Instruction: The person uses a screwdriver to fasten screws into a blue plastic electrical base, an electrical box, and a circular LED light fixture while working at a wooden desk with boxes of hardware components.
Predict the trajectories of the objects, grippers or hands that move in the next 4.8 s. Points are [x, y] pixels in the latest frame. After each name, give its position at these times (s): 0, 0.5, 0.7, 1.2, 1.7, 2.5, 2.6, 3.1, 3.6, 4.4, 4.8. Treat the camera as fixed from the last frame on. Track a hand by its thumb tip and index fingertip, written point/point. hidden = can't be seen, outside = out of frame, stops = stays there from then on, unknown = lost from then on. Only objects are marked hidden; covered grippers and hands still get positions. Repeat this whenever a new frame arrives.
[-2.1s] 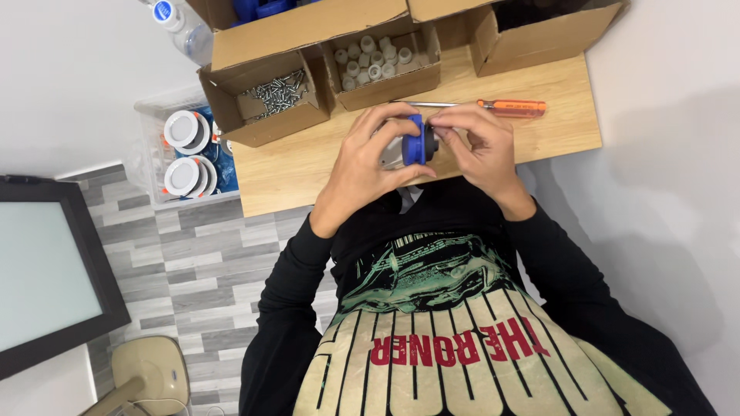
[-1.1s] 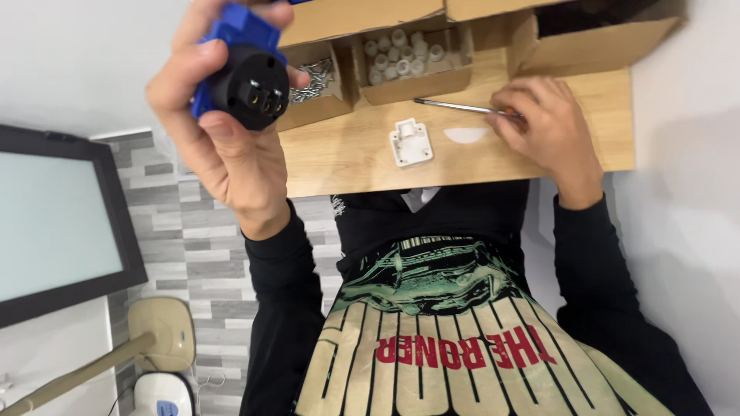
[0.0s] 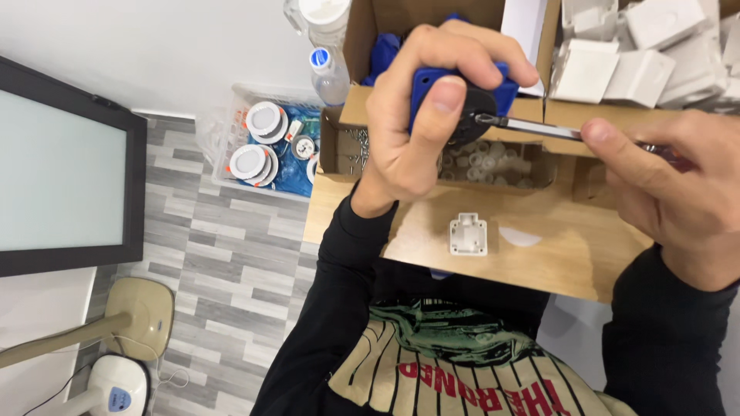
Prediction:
blue and black electrical socket base: [462, 102] [488, 89] [485, 84] [473, 80] [488, 90] [460, 76] [453, 73] [449, 83] [474, 77] [429, 38] [510, 52]
orange-handled screwdriver: [601, 139] [628, 117] [614, 116] [625, 119] [612, 127] [578, 126] [573, 134] [571, 134] [582, 125] [680, 55] [705, 73]
left hand: [453, 85]/[491, 78] [485, 49]/[510, 71] [480, 43]/[503, 63] [456, 49]/[489, 53] [475, 53]/[507, 66] [447, 37]/[480, 51] [435, 36]/[465, 44] [435, 39]/[468, 52] [451, 11]/[488, 47] [483, 52]/outside [556, 90]/outside
right hand: [607, 127]/[592, 122] [680, 112]/[604, 111] [631, 94]/[581, 99] [654, 100]/[605, 102] [625, 107]/[582, 106] [582, 104]/[545, 107] [598, 107]/[542, 115] [562, 112]/[547, 108] [596, 114]/[569, 103] [675, 59]/[666, 42] [665, 37]/[674, 32]

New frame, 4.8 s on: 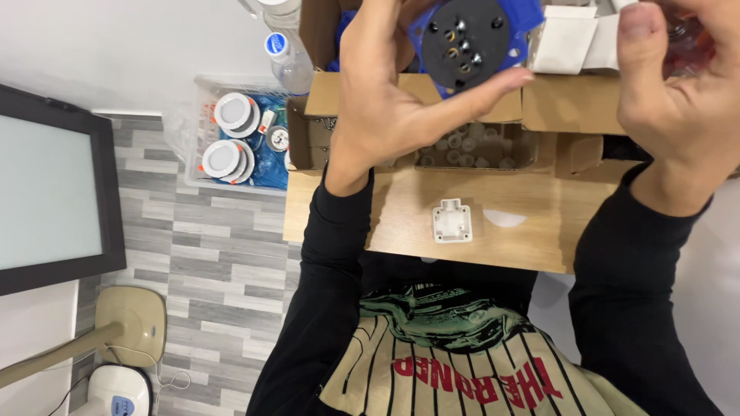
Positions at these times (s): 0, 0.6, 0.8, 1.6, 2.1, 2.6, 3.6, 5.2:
blue and black electrical socket base: [472, 38] [516, 46] [535, 50] [529, 69] [541, 59] [514, 44] [519, 50] [531, 78]
orange-handled screwdriver: [684, 46] [577, 99] [583, 103] [635, 96] [598, 119] [586, 119] [572, 122] [597, 116]
left hand: [525, 77]/outside [486, 21]/[534, 21] [511, 39]/[543, 7] [494, 27]/[514, 67] [522, 57]/[544, 30] [532, 57]/[525, 1] [538, 65]/[529, 6] [554, 121]/[548, 38]
right hand: [641, 7]/[651, 1] [493, 106]/outside [508, 70]/[571, 1] [603, 131]/[575, 50] [500, 95]/[569, 46] [521, 122]/[567, 35] [499, 112]/[562, 25] [548, 148]/[644, 2]

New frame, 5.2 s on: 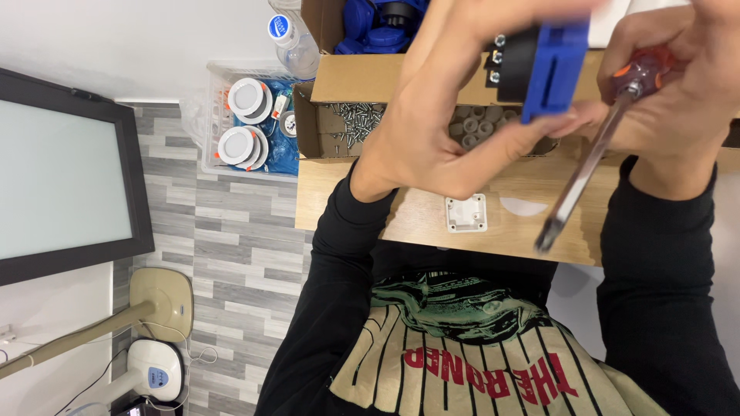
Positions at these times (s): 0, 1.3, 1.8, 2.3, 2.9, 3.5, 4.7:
blue and black electrical socket base: [538, 67] hidden hidden hidden [362, 14] stops
orange-handled screwdriver: [622, 102] [504, 200] [480, 208] [544, 182] [623, 140] [680, 109] [625, 123]
white plastic electrical box: [466, 211] [466, 211] [457, 230] [468, 158] [578, 57] [668, 31] hidden
right hand: [565, 138]/outside [500, 193]/[463, 196] [466, 236]/[460, 201] [495, 215]/[478, 130] [538, 180]/[622, 4] [562, 103]/outside [566, 171]/outside

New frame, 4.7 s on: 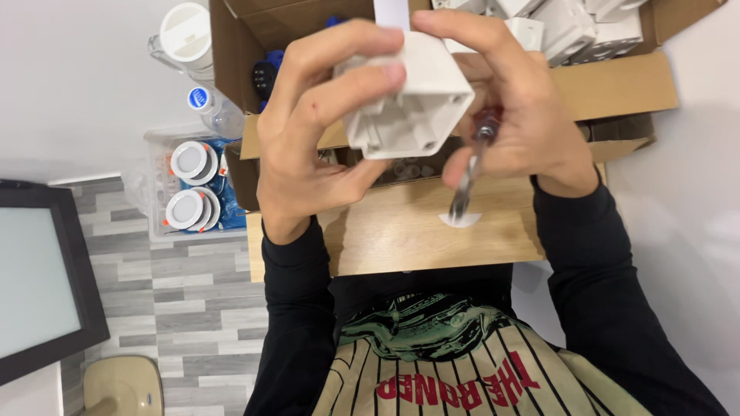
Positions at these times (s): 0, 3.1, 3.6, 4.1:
orange-handled screwdriver: [481, 141] [499, 183] hidden hidden
round white LED light cover: [185, 209] [185, 209] [177, 200] [149, 205]
right hand: [448, 187]/[425, 18] [505, 187]/[503, 179] unknown

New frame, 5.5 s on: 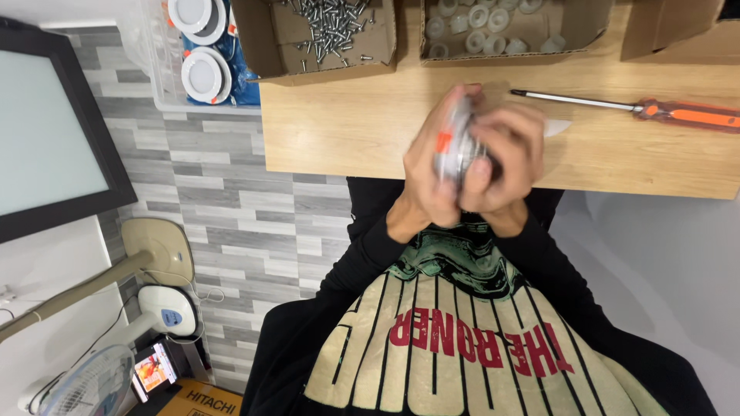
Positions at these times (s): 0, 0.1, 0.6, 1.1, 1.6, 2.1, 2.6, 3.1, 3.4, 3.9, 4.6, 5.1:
orange-handled screwdriver: [636, 109] [636, 109] [636, 109] [636, 109] [637, 109] [686, 141] [701, 188] [673, 180] [647, 199] [619, 189] [626, 180] [619, 187]
round white LED light cover: [449, 141] [438, 141] [417, 134] [430, 124] stops
grey LED light body with orange clips: [467, 148] [475, 157] [528, 138] [539, 152] [523, 152] [517, 144] stops
left hand: [443, 172]/[451, 90] [429, 159]/[440, 82] [375, 123]/[408, 81] [515, 226]/[494, 122] [533, 187]/[518, 119] [530, 174]/[510, 115] [531, 168]/[514, 111] [531, 168]/[512, 113] [533, 169]/[513, 115] stops
right hand: [484, 161]/[478, 126] [482, 168]/[480, 137] [576, 127]/[545, 106] [603, 118]/[550, 116] [661, 127]/[693, 96] outside outside outside outside/[717, 197] [655, 213]/[651, 190] [690, 210]/[694, 180] [685, 216]/[666, 219]

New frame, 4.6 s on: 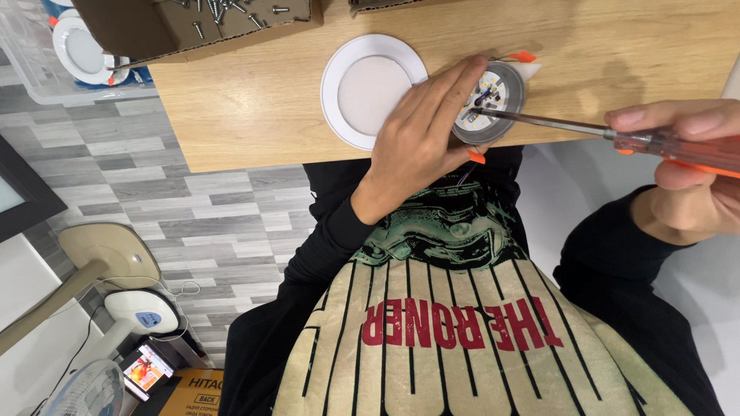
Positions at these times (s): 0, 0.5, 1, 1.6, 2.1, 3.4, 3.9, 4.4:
orange-handled screwdriver: [613, 136] [604, 144] [597, 141] [598, 146] [585, 149] [583, 129] [606, 145] [609, 147]
left hand: [505, 141]/[478, 65] [505, 134]/[478, 64] [504, 129]/[479, 63] [504, 131]/[479, 61] [500, 124]/[478, 61] [504, 128]/[481, 59] stops
right hand: [685, 166]/[687, 126] [676, 170]/[654, 174] [687, 188]/[631, 163] [614, 203]/[644, 139] [626, 195]/[603, 148] [685, 190]/[609, 144] [683, 185]/[660, 154] [690, 185]/[664, 161]

